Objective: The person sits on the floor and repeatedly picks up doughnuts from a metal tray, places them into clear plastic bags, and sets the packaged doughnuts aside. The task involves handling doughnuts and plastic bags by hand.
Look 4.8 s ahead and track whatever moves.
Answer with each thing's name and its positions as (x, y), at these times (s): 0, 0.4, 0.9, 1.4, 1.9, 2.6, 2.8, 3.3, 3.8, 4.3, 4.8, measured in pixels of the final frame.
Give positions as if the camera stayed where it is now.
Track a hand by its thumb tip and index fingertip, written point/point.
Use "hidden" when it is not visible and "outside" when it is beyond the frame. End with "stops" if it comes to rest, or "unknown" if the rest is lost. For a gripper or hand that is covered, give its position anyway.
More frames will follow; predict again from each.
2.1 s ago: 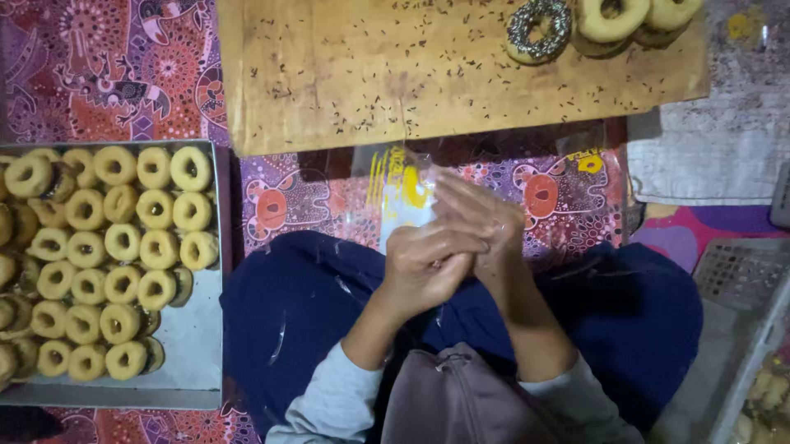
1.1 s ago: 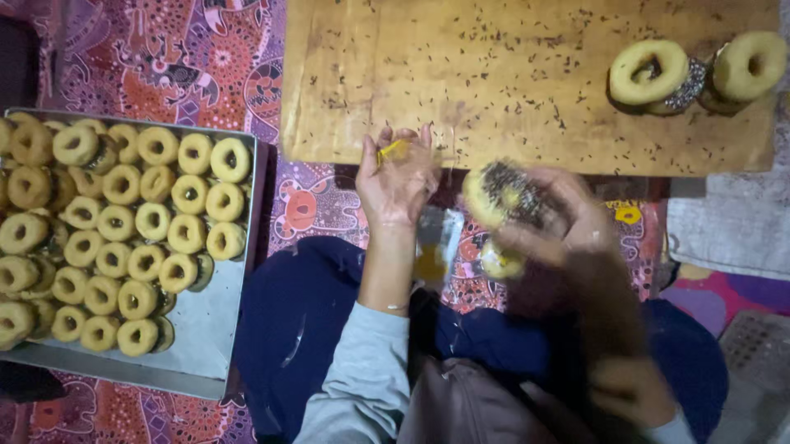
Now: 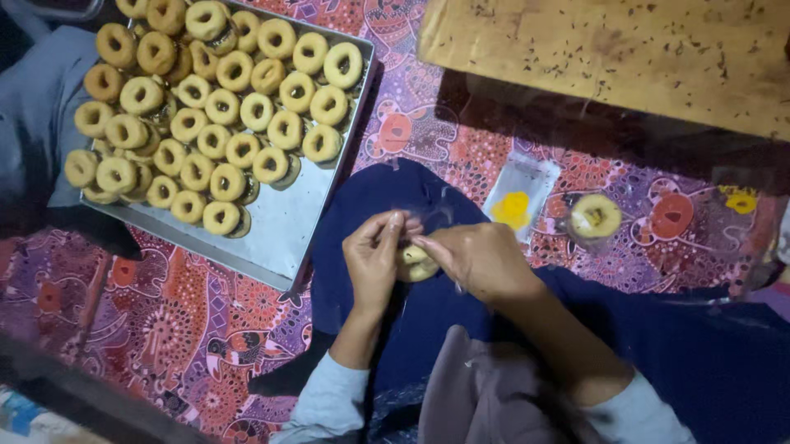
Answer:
sprinkled doughnut: (417, 260) (433, 251) (433, 253) (443, 252) (408, 249) (604, 208) (619, 217) (724, 265) hidden hidden hidden
clear plastic bag with yellow logo: (417, 252) (437, 236) (430, 243) (436, 243) (405, 242) (600, 210) (614, 218) (697, 264) hidden hidden hidden
doughnut in clear wrapper: (595, 217) (595, 217) (595, 217) (595, 217) (595, 217) (609, 225) (612, 227) (704, 269) hidden hidden hidden
clear plastic bag with yellow logo: hidden hidden hidden hidden hidden hidden hidden hidden hidden (587, 173) (641, 179)
left hand: (397, 216)/(407, 216) (416, 227)/(423, 220) (394, 210)/(416, 210) (425, 224)/(422, 212) (374, 223)/(379, 226) (554, 191)/(544, 182) (613, 197)/(599, 186) (617, 239)/(621, 234) (538, 161)/(533, 164) (589, 182)/(597, 161) (634, 146)/(632, 133)
right hand: (423, 243)/(425, 236) (464, 188)/(456, 152) (457, 219)/(432, 211) (454, 180)/(447, 185) (421, 220)/(416, 215) (600, 206)/(597, 201) (615, 213)/(623, 220) (682, 262)/(713, 232) (733, 325)/(768, 321) (619, 182)/(619, 171) (692, 180)/(690, 162)

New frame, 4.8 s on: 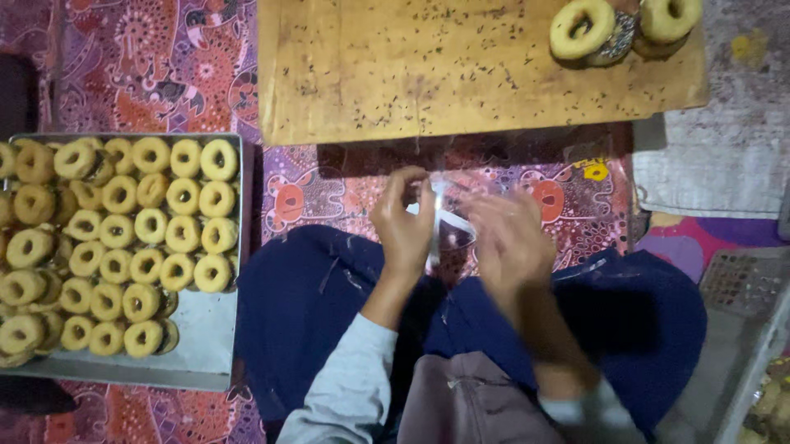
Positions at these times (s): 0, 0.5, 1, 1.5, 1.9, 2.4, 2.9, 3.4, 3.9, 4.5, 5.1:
sprinkled doughnut: (581, 27) (581, 27) (520, 103) (440, 208) (403, 193) (283, 333) (293, 330) (300, 327) (315, 289) (477, 201) (481, 207)
clear plastic bag with yellow logo: (442, 212) (446, 136) (385, 124) (394, 163) (408, 189) (306, 311) (304, 311) (302, 312) (318, 285) (478, 201) (481, 207)
left hand: (431, 184)/(426, 174) (419, 106)/(406, 100) (357, 120)/(379, 111) (341, 146)/(362, 132) (412, 223)/(400, 178) (284, 308)/(302, 297) (294, 313)/(299, 303) (248, 314)/(256, 295) (289, 294)/(291, 301) (415, 207)/(415, 200) (440, 190)/(440, 180)
right hand: (471, 204)/(460, 192) (504, 92)/(494, 96) (524, 139)/(560, 97) (451, 222)/(469, 177) (431, 216)/(442, 162) (320, 312)/(310, 300) (281, 306)/(260, 283) (324, 303)/(312, 293) (351, 275)/(351, 276) (481, 192)/(492, 179) (455, 192)/(452, 162)

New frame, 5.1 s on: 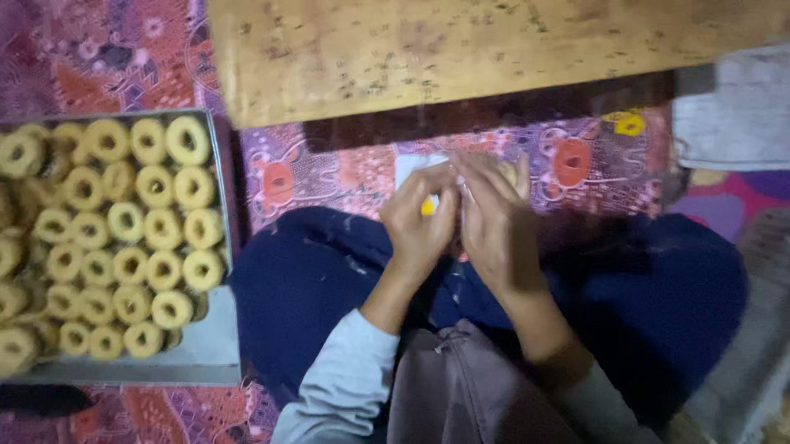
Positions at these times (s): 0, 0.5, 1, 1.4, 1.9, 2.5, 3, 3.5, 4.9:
sprinkled doughnut: hidden outside (565, 154) (434, 175) (296, 393) (262, 386) (297, 345) (337, 257) hidden
clear plastic bag with yellow logo: (439, 200) (468, 122) (407, 101) (427, 163) (303, 363) (278, 359) (300, 326) (340, 257) hidden
left hand: (448, 180)/(448, 169) (422, 91)/(410, 73) (358, 107)/(402, 70) (370, 180)/(382, 124) (295, 320)/(309, 309) (271, 336)/(274, 319) (273, 309)/(286, 300) (323, 279)/(324, 282) (450, 154)/(411, 121)
right hand: (466, 184)/(462, 150) outside (532, 185)/(559, 142) (435, 194)/(468, 128) (328, 339)/(324, 324) (348, 252)/(343, 230) (323, 284)/(309, 281) (382, 239)/(389, 224) (480, 187)/(482, 149)

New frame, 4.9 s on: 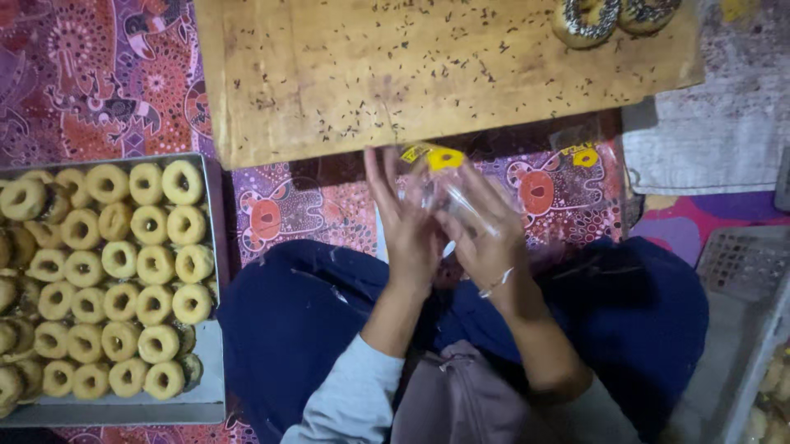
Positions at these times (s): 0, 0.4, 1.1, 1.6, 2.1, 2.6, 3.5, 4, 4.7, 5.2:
sprinkled doughnut: (585, 19) (569, 9) (343, 183) (249, 390) (244, 417) (254, 381) (267, 362) (274, 375) (246, 375) (241, 363)
clear plastic bag with yellow logo: (442, 183) (406, 159) (349, 161) (295, 336) (293, 369) (291, 333) (297, 340) (297, 345) (278, 344) (269, 343)
left hand: (413, 193)/(376, 165) (355, 136)/(367, 133) (358, 187)/(374, 160) (266, 334)/(275, 320) (281, 343)/(287, 329) (241, 353)/(205, 350) (259, 335)/(274, 349) (266, 347)/(269, 345) (229, 357)/(245, 349) (240, 359)/(251, 363)
right hand: (444, 221)/(443, 186) (536, 37)/(601, 7) (365, 195)/(373, 145) (302, 324)/(297, 316) (281, 358)/(244, 342) (319, 323)/(306, 312) (300, 314)/(313, 320) (310, 305)/(307, 323) (298, 308)/(301, 310) (300, 355)/(291, 342)

